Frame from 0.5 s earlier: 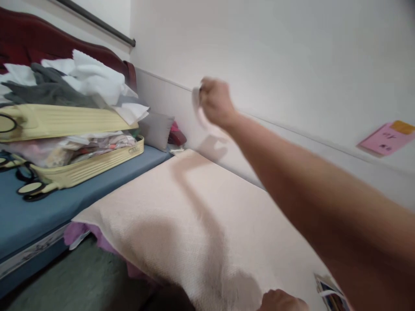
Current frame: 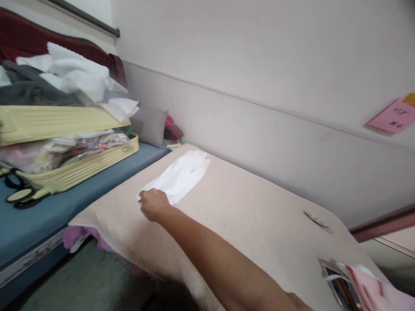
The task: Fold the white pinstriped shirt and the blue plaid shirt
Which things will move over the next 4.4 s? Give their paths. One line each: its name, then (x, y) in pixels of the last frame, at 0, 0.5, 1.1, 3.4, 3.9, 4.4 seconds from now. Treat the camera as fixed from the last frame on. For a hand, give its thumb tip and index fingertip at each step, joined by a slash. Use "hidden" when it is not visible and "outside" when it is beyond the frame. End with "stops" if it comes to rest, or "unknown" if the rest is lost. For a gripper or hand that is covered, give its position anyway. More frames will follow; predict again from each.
white garment: (190, 141) (187, 189) (187, 189) (187, 189) (187, 189) hidden
peach pink top: (379, 292) (379, 292) outside hidden (182, 181) (215, 186)

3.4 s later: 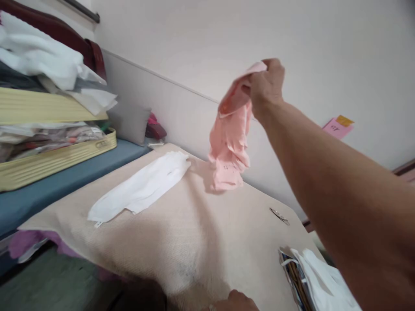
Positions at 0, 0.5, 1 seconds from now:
peach pink top: hidden (159, 179) (191, 183)

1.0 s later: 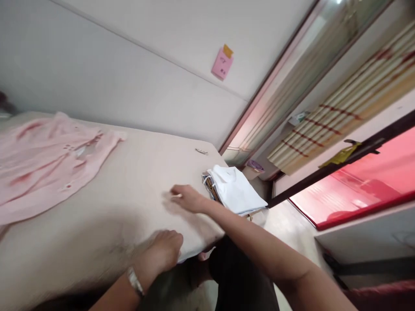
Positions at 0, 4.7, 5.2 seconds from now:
white shirt: (237, 190) hidden (222, 63)

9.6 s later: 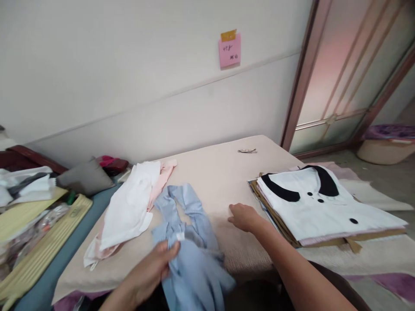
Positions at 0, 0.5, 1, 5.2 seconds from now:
light blue shirt: (188, 251) (147, 223) (126, 209) (85, 250)
right hand: (232, 217)/(233, 212) (231, 215)/(233, 210) (230, 217)/(231, 213) (284, 178)/(277, 175)

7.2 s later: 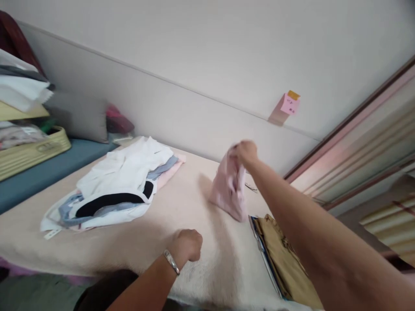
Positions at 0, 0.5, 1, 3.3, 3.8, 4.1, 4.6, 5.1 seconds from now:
pale lilac shirt: (230, 186) (164, 164) (184, 154) stops
khaki drawstring garment: (285, 263) (285, 263) (285, 263) hidden hidden (142, 185) stops
blue plaid shirt: (267, 259) (267, 259) (267, 259) (267, 259) (267, 259) (267, 259) (287, 260) (287, 260)
right hand: (231, 147)/(233, 149) (107, 183)/(100, 175) (188, 232)/(184, 229) unknown

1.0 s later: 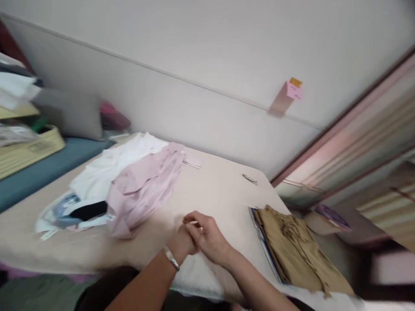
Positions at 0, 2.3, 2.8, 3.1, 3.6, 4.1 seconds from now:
khaki drawstring garment: (300, 252) hidden hidden (138, 182) stops
blue plaid shirt: (267, 248) (267, 248) (267, 248) (267, 248) (286, 247) (286, 247)
left hand: (195, 238)/(195, 238) (193, 254)/(198, 243) (197, 254)/(201, 245) unknown

